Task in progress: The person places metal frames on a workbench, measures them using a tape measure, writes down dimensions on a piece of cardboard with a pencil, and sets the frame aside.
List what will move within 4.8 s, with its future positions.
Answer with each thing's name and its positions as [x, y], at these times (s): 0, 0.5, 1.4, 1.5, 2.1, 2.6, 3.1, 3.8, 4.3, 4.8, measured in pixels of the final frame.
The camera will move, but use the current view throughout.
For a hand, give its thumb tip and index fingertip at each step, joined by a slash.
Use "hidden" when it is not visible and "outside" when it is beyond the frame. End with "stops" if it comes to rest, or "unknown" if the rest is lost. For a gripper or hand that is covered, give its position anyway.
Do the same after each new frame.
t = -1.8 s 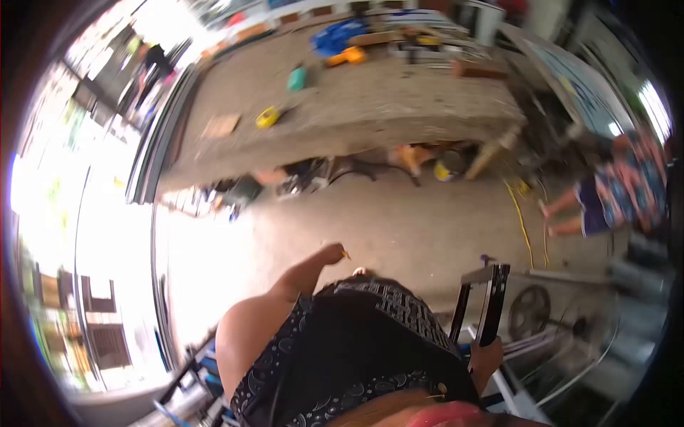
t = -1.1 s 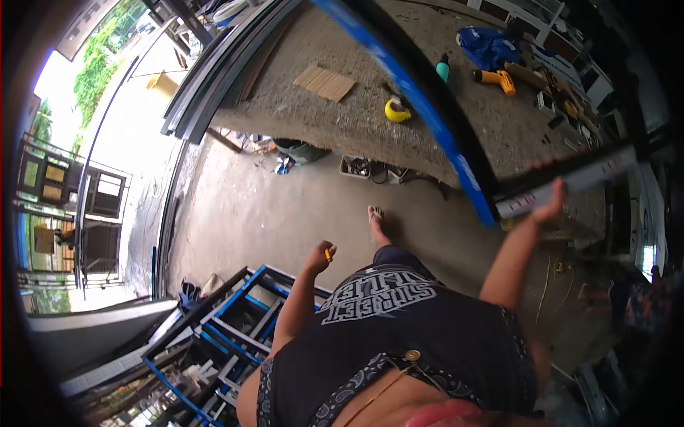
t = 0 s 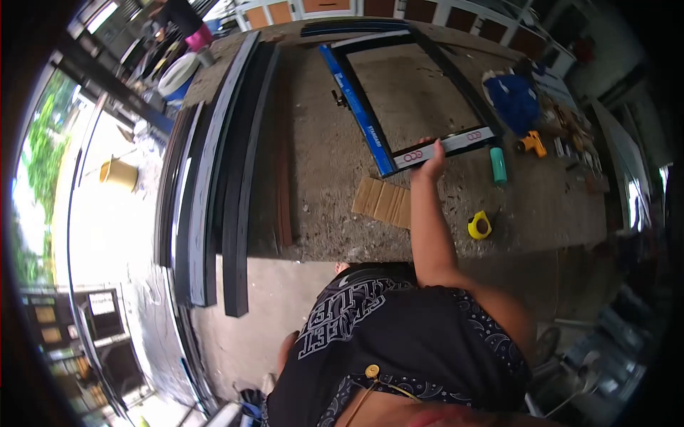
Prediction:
black metal frame with blue film and white label: [408, 98] [385, 105] [407, 98] [406, 110] [382, 136] [378, 154] stops
black metal frame with blue film: [410, 100] [390, 144] stops
yellow tape measure: [480, 225] [480, 225] [480, 225] [480, 225] [480, 225] [480, 225] [459, 236] [463, 229] [458, 190] [453, 186]
yellow pencil: hidden hidden hidden hidden hidden hidden [424, 238] [371, 209] [314, 187] [321, 192]
left hand: [293, 336]/[294, 341] [276, 310]/[276, 315] [285, 307]/[284, 313] [286, 307]/[285, 313] [290, 306]/[289, 313] [305, 297]/[303, 305] [439, 226]/[432, 226] [384, 196]/[382, 203] [316, 170]/[316, 173] [321, 180]/[315, 181]
right hand: [438, 140]/[431, 139] [375, 166]/[386, 160] [412, 94]/[418, 91] [441, 96]/[443, 92] [408, 155]/[406, 150] [455, 201]/[469, 195] [461, 217]/[444, 213] [443, 215]/[443, 223] [436, 175]/[442, 186] [430, 173]/[435, 182]

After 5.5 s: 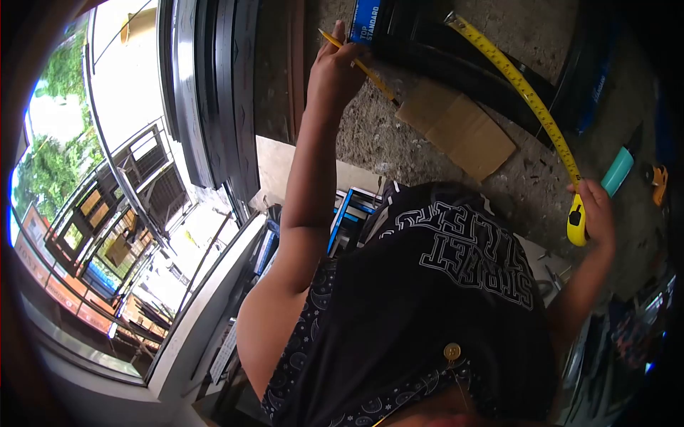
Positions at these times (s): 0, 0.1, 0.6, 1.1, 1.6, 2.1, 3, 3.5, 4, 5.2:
yellow tape measure: [578, 221] [574, 229] [557, 254] [542, 265] [538, 262] [537, 256] [552, 193] [552, 190] [552, 194] [566, 178]
yellow pencil: [359, 66] [360, 66] [361, 70] [359, 64] [359, 66] [357, 40] [361, 74] [363, 71] [365, 64] [370, 51]
left hand: [365, 55]/[363, 46] [367, 58]/[364, 48] [367, 61]/[364, 53] [362, 54]/[360, 49] [371, 57]/[368, 60] [346, 40]/[340, 45] [363, 66]/[360, 61] [366, 59]/[363, 56] [368, 57]/[362, 53] [360, 52]/[355, 45]
right hand: [580, 181]/[571, 191] [580, 192]/[569, 200] [570, 222]/[558, 226] [559, 238]/[546, 239] [553, 238]/[542, 239] [549, 229]/[538, 230] [539, 152]/[540, 164] [538, 149]/[538, 161] [540, 154]/[543, 165] [550, 150]/[549, 140]

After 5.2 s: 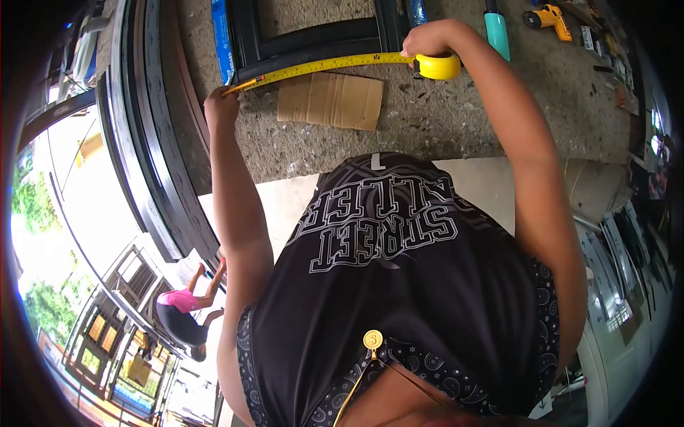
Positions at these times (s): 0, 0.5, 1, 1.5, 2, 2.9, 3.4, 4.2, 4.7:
yellow tape measure: [437, 66] [437, 64] [437, 65] [437, 65] [484, 152] [445, 186] [450, 164] [455, 133] [455, 133]
yellow pencil: [242, 86] [239, 86] [239, 81] [234, 83] [259, 123] [368, 197] [314, 141] [259, 203] [279, 128]
piece of brown cardboard: [330, 101] [330, 101] [330, 101] [330, 101] [330, 101] [330, 101] [330, 101] [349, 127] [346, 132]
left hand: [234, 90]/[230, 88] [234, 89]/[231, 87] [233, 90]/[230, 86] [233, 86]/[230, 86] [261, 123]/[256, 118] [366, 178]/[364, 156] [317, 138]/[302, 113] [257, 185]/[272, 170] [307, 116]/[304, 119]
right hand: [404, 58]/[405, 55] [402, 55]/[408, 56] [399, 54]/[410, 59] [401, 57]/[411, 64] [479, 135]/[475, 102] [427, 188]/[432, 147] [411, 118]/[430, 89] [375, 120]/[392, 87] [336, 140]/[333, 122]

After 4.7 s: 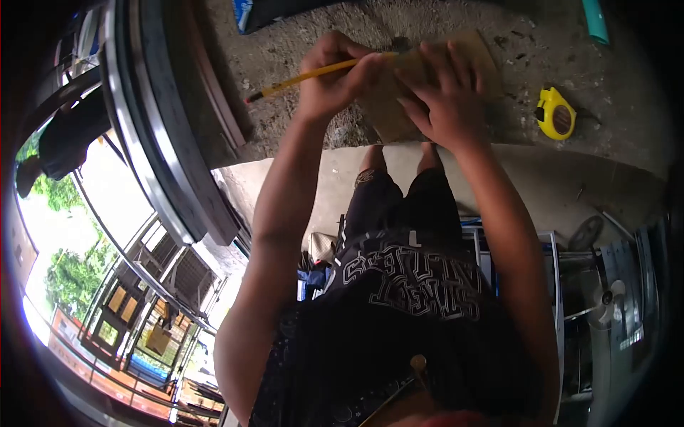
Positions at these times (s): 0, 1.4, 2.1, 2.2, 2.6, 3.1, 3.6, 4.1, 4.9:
yellow pencil: [318, 73] [337, 115] [338, 117] [336, 117] [338, 117] [341, 114] [337, 101] [331, 89] [331, 93]
left hand: [366, 56]/[359, 60] [386, 68]/[370, 74] [386, 69]/[371, 75] [385, 69]/[370, 74] [384, 67]/[370, 74] [390, 70]/[372, 82] [384, 67]/[373, 68] [377, 69]/[367, 69] [375, 69]/[362, 67]
right hand: [404, 98]/[402, 71] [410, 103]/[409, 73] [410, 102]/[411, 75] [409, 100]/[409, 73] [408, 100]/[409, 73] [409, 100]/[412, 77] stops

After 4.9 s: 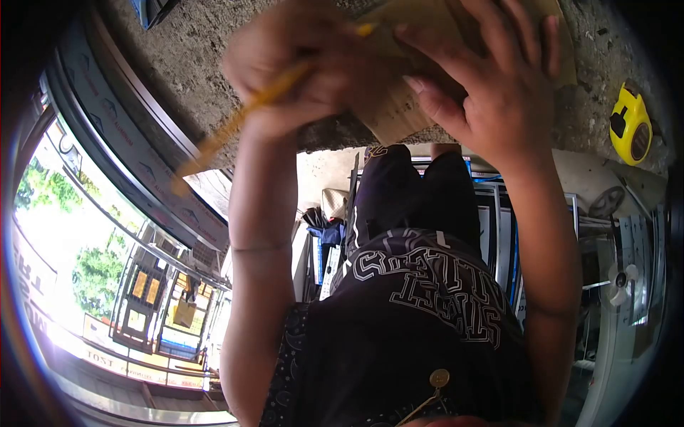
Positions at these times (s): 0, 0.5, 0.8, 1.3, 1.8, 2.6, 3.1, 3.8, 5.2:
yellow pencil: [262, 98] [265, 107] [275, 105] [275, 108] [276, 108] [274, 110] [275, 113] [264, 94] [275, 94]
left hand: [345, 30]/[316, 32] [356, 26]/[334, 44] [363, 26]/[343, 43] [364, 25]/[342, 31] [374, 25]/[345, 33] [375, 17]/[353, 43] [370, 24]/[350, 33] [366, 15]/[348, 17] [370, 15]/[340, 21]

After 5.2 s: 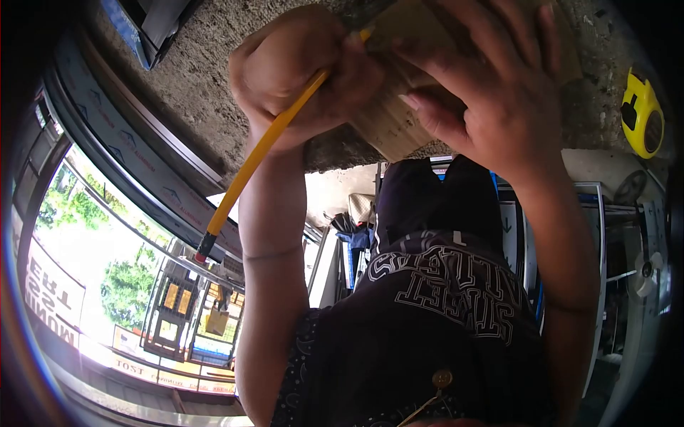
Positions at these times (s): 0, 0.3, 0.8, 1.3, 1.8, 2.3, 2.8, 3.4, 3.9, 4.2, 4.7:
yellow pencil: [273, 135] [265, 134] [262, 130] [257, 129] [247, 121] [266, 130] [265, 124] [276, 135] [277, 139] stops
left hand: [352, 40]/[321, 54] [345, 38]/[317, 51] [346, 40]/[322, 54] [346, 38]/[321, 52] [336, 32]/[305, 47] [351, 38]/[326, 48] [344, 31]/[320, 44] [364, 44]/[340, 55] [368, 49]/[344, 62] [365, 39]/[344, 53] [373, 31]/[347, 64]
right hand: [420, 96]/[424, 64] [429, 101]/[431, 69] [422, 92]/[427, 66] [430, 101]/[432, 71] [425, 93]/[425, 65] [428, 104]/[435, 61] [427, 103]/[439, 57] [428, 96]/[444, 61] [421, 86]/[437, 53] [424, 97]/[442, 63] [437, 84]/[454, 57]

